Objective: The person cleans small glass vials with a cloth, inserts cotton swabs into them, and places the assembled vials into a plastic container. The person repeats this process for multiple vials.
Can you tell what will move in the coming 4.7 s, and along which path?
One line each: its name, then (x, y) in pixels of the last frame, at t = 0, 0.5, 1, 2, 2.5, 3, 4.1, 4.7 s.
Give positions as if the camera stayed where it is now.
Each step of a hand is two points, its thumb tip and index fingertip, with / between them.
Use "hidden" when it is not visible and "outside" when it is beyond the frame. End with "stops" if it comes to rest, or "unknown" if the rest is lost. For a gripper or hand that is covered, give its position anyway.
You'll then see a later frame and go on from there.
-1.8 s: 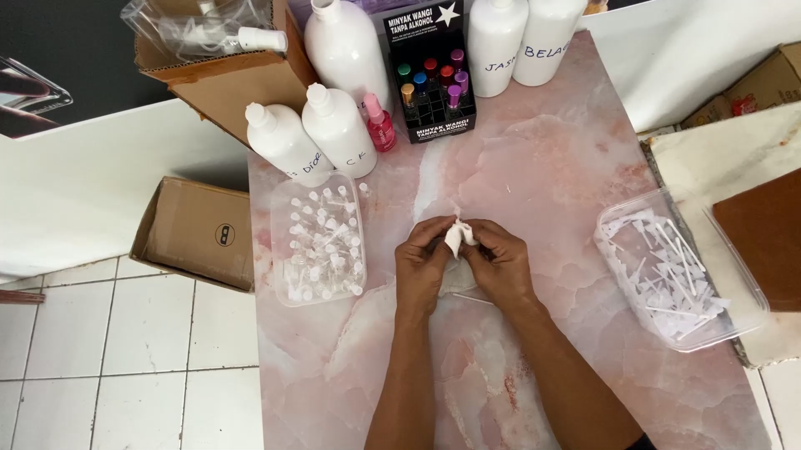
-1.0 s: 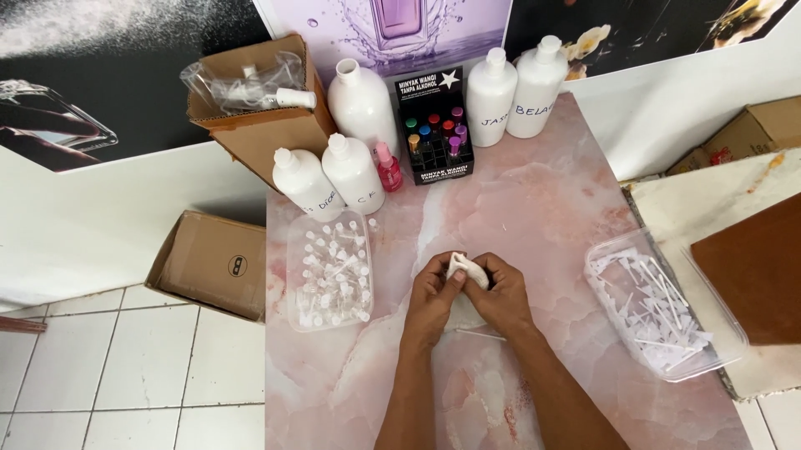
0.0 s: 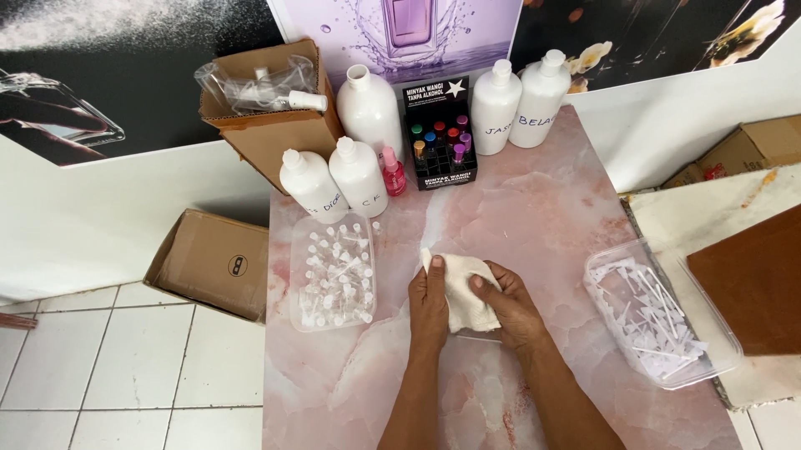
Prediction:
off-white cloth: (466, 290) (451, 272) (460, 309) (467, 284) (461, 289) (453, 280) (454, 277) (464, 290)
left hand: (434, 256)/(456, 270) (429, 260)/(442, 267) (445, 267)/(456, 289) (461, 274)/(466, 267) (477, 290)/(460, 257) (465, 273)/(455, 260) (452, 271)/(451, 266) (454, 275)/(448, 259)
right hand: (467, 277)/(463, 273) (465, 277)/(452, 270) (465, 286)/(461, 285) (478, 273)/(475, 270) (475, 270)/(469, 258) (464, 279)/(455, 262) (463, 287)/(456, 274) (469, 288)/(468, 280)

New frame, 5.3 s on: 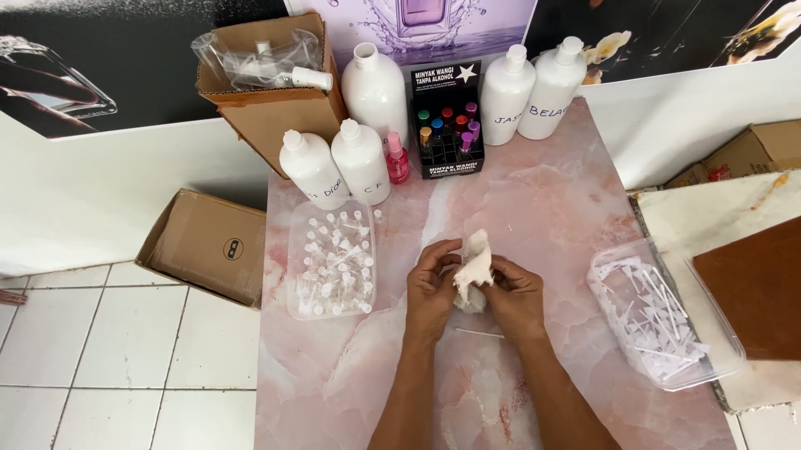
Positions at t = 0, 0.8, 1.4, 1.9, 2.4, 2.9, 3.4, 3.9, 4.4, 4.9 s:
off-white cloth: (473, 269) (481, 279) (468, 276) (476, 270) (506, 247) (465, 262) (470, 254) (449, 255) (450, 261) (467, 260)
small clear glass vial: hidden hidden (450, 266) (455, 272) (474, 262) hidden hidden hidden hidden hidden
left hand: (463, 268)/(462, 242) (478, 276)/(478, 260) (459, 268)/(457, 251) (466, 276)/(473, 253) (471, 269)/(467, 251) (467, 264)/(462, 249) (474, 265)/(469, 242) (452, 265)/(445, 253) (451, 262)/(443, 262) (457, 263)/(458, 255)
right hand: (469, 273)/(474, 257) (482, 264)/(484, 267) (476, 279)/(471, 268) (475, 275)/(470, 265) (530, 236)/(505, 239) (466, 271)/(470, 249) (477, 253)/(472, 249) (460, 269)/(453, 255) (458, 275)/(462, 259) (472, 259)/(469, 248)

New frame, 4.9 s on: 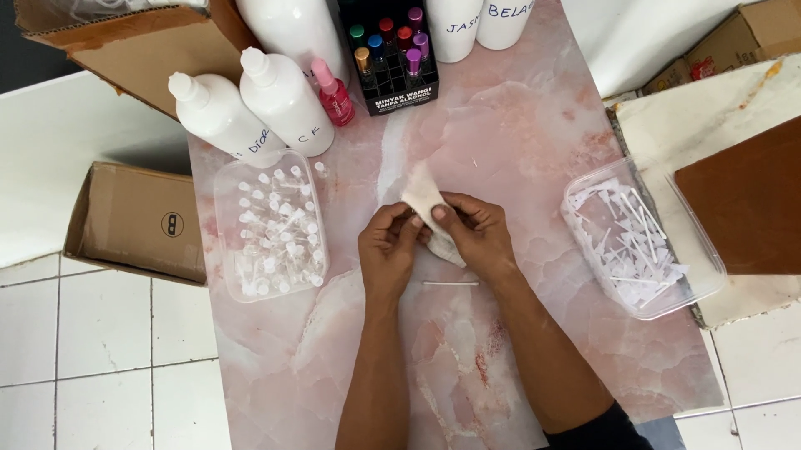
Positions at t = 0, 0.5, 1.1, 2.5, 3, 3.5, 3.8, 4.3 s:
off-white cloth: (428, 210) (418, 222) (455, 202) (448, 208) (448, 221) (439, 217) (438, 212) (415, 212)
small clear glass vial: hidden hidden (419, 208) (413, 213) (431, 226) (433, 227) hidden hidden
left hand: (418, 216)/(418, 206) (415, 213)/(412, 201) (430, 217)/(417, 193) (426, 216)/(409, 198) (450, 223)/(448, 214) (454, 230)/(438, 219) (444, 220)/(424, 198) (397, 206)/(395, 188)
right hand: (434, 209)/(429, 197) (417, 228)/(414, 209) (471, 187)/(451, 191) (474, 193)/(445, 191) (461, 187)/(454, 189) (444, 200)/(437, 205) (452, 198)/(434, 194) (415, 227)/(408, 204)

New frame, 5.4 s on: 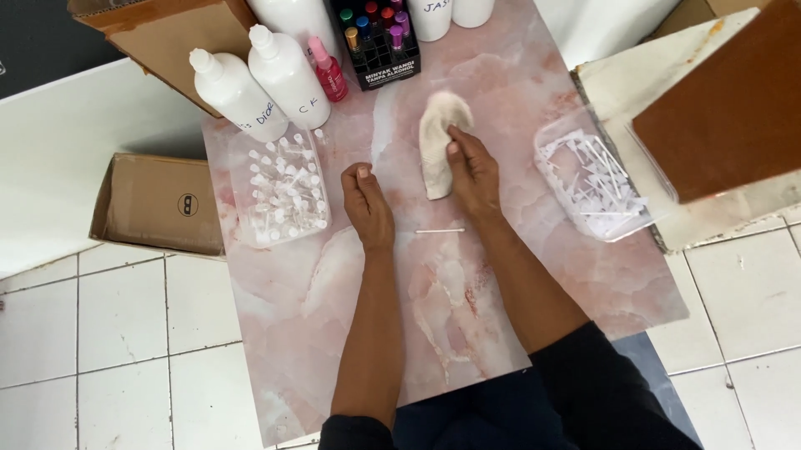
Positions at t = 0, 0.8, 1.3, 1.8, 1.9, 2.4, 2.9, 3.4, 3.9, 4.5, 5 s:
small clear glass vial: hidden hidden hidden hidden hidden (398, 199) (382, 172) (387, 159) (396, 159) (406, 158) (407, 154)
white cotton swab: (441, 230) (437, 225) (431, 221) (432, 214) (430, 217) (410, 190) (398, 162) (405, 149) (415, 147) (405, 144) (412, 140)
left hand: (360, 170)/(371, 169) (389, 204)/(410, 209) (408, 220)/(424, 219) (407, 222)/(426, 218) (409, 221)/(427, 218) (401, 204)/(401, 189) (397, 173)/(388, 162) (394, 160)/(388, 146) (404, 157)/(399, 148) (415, 158)/(405, 148) (414, 158)/(411, 142)
right hand: (454, 143)/(449, 127) (445, 224)/(440, 226) (438, 222)/(437, 225) (443, 215)/(440, 218) (439, 215)/(436, 220) (418, 183)/(417, 177) (415, 149)/(416, 144) (421, 139)/(420, 131) (423, 131)/(425, 127) (411, 138)/(417, 137) (416, 135)/(419, 107)

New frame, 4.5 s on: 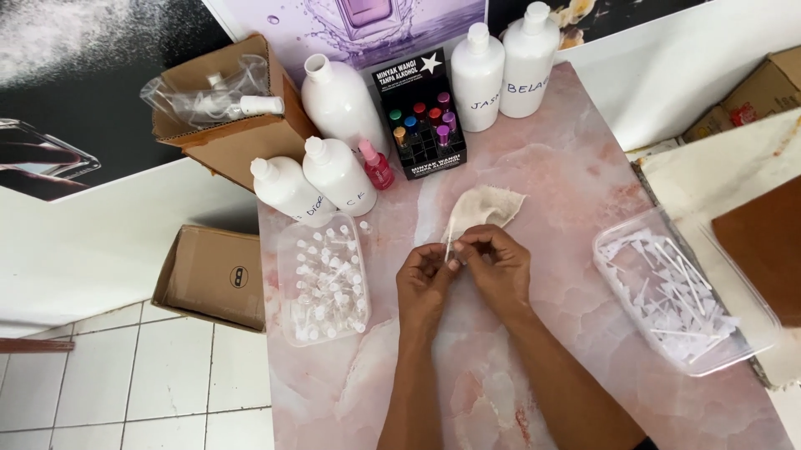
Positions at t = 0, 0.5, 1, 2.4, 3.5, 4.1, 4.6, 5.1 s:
small clear glass vial: (448, 259) (450, 256) (444, 252) (424, 254) (423, 251) (420, 250) (418, 250) (430, 254)
white cotton swab: (448, 245) (456, 241) (458, 240) (434, 252) (434, 252) (433, 248) (429, 252) (449, 243)
left hand: (458, 260)/(448, 248) (457, 261)/(454, 243) (448, 259)/(446, 242) (436, 254)/(420, 242) (434, 254)/(418, 236) (433, 253)/(411, 238) (426, 251)/(409, 239) (439, 255)/(424, 246)
right hand: (454, 241)/(460, 241) (460, 239)/(464, 212) (463, 232)/(479, 204) (448, 245)/(439, 248) (452, 246)/(441, 250) (450, 241)/(445, 239) (439, 253)/(433, 253) (447, 241)/(446, 234)

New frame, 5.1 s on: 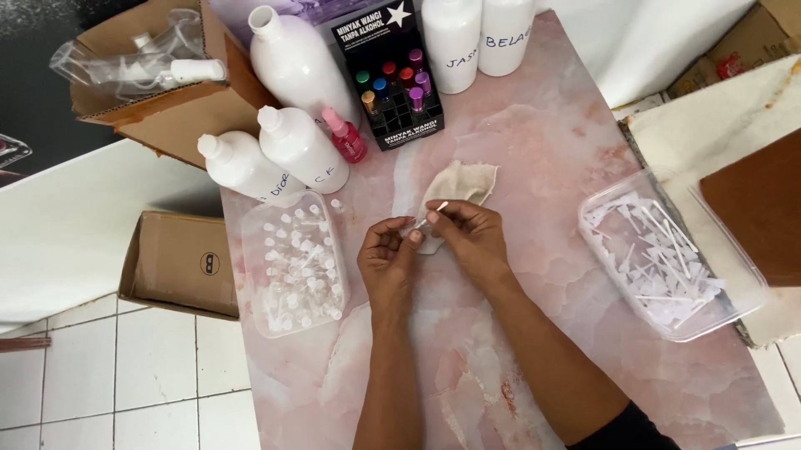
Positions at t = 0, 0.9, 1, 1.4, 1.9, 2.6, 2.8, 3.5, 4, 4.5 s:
small clear glass vial: (409, 230) (398, 224) (397, 224) (407, 224) (398, 223) (399, 223) (402, 228) (402, 228) (393, 226) (399, 224)
white cotton swab: (429, 217) (419, 223) (415, 221) (420, 223) (409, 226) (407, 227) (411, 231) (412, 227) (404, 224) (411, 230)
left hand: (419, 230)/(403, 221) (403, 227)/(387, 209) (403, 227)/(386, 210) (415, 230)/(394, 212) (401, 225)/(391, 207) (407, 227)/(387, 211) (417, 231)/(394, 217) (413, 231)/(397, 214) (400, 229)/(384, 213) (403, 230)/(387, 212)
right hand: (426, 215)/(426, 207) (433, 224)/(414, 219) (436, 222)/(416, 216) (430, 220)/(428, 213) (436, 224)/(415, 222) (423, 230)/(414, 226) (427, 229)/(416, 229) (427, 224)/(417, 227) (416, 234)/(412, 230) (426, 223)/(416, 228)

